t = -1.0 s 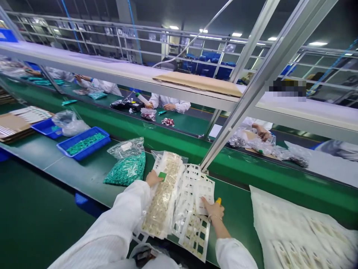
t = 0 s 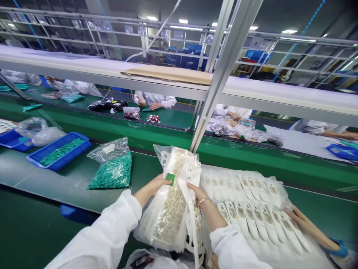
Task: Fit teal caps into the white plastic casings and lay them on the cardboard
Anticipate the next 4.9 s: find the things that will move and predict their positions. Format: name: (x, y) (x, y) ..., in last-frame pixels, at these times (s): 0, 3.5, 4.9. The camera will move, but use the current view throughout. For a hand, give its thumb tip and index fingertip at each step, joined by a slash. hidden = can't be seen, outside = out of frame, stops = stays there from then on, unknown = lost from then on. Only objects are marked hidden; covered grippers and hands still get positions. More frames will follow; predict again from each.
bundle of white sticker sheets and plastic wrap: (172, 203) outside outside
left hand: (174, 183)/(174, 176) (182, 209)/(181, 206) (199, 199)/(197, 201)
right hand: (187, 184)/(187, 182) outside/(251, 267) outside

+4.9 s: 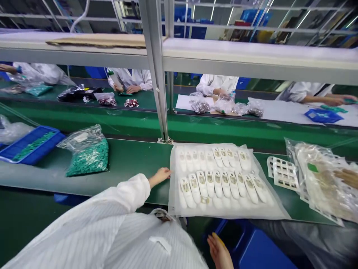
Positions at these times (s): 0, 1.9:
yellow hand tool: (219, 240) (298, 205)
left hand: (173, 170)/(173, 172) (184, 209)/(184, 202)
right hand: (214, 231)/(212, 229) (291, 199)/(287, 199)

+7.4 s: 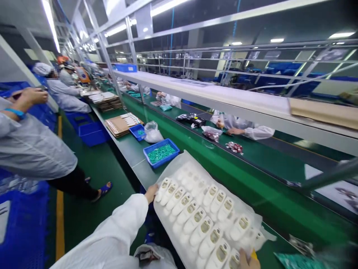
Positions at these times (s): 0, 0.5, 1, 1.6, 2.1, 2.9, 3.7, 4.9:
yellow hand tool: (254, 256) (215, 224) (186, 201) (155, 155) (154, 155) (170, 176) (153, 148) (144, 137)
white foam sheet with rows of casings: (204, 217) (164, 144) stops
white plastic casing: (162, 190) (164, 182) (164, 182) (164, 182) (164, 182) (156, 173) (143, 149) (140, 140)
white plastic casing: (169, 193) (168, 184) (168, 184) (168, 184) (168, 184) (168, 184) hidden hidden
white plastic casing: (176, 199) (176, 189) stops
small teal cap: hidden hidden hidden (162, 165) (158, 169) (172, 193) (163, 169) (148, 157)

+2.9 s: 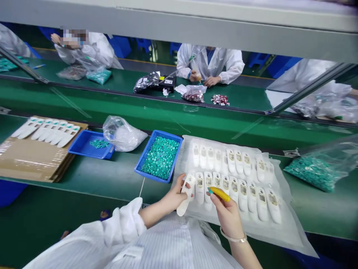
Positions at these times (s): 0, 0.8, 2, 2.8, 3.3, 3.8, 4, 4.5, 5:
yellow hand tool: (220, 194) (185, 191) (129, 166) (133, 122) (143, 126) (198, 177) (174, 165) (153, 155) (80, 140)
white plastic casing: (186, 194) (163, 202) (123, 172) (16, 147) (11, 147) (6, 148) stops
white plastic casing: (200, 188) hidden hidden hidden hidden (191, 178) (166, 163) (94, 169) (43, 158)
small teal cap: (210, 191) (183, 177) (145, 171) (56, 145) (42, 143) (23, 141) (13, 140) stops
left hand: (187, 197)/(186, 175) (172, 186)/(175, 183) (117, 174)/(122, 172) (12, 135)/(16, 136) unknown
right hand: (211, 196)/(211, 188) (180, 189)/(175, 182) (120, 174)/(120, 171) (128, 124)/(133, 126) (138, 130)/(145, 129) (192, 175)/(197, 179) (164, 166)/(169, 167) (150, 158)/(151, 157) (67, 147)/(74, 143)

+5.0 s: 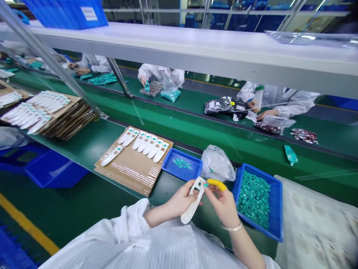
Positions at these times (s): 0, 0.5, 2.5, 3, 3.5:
yellow hand tool: (217, 185) (172, 175) outside (255, 219) hidden
white plastic casing: (194, 200) (149, 181) (123, 164) stops
white plastic casing: hidden hidden (333, 261) (224, 212) (207, 207)
small teal cap: (206, 185) hidden (130, 156) stops
left hand: (200, 196)/(202, 183) (165, 176)/(169, 173) (234, 229)/(239, 228) (244, 216)/(238, 207) (223, 203)/(219, 201)
right hand: (205, 189)/(204, 183) (169, 175)/(167, 173) (328, 244)/(330, 241) (259, 221)/(253, 216) unknown

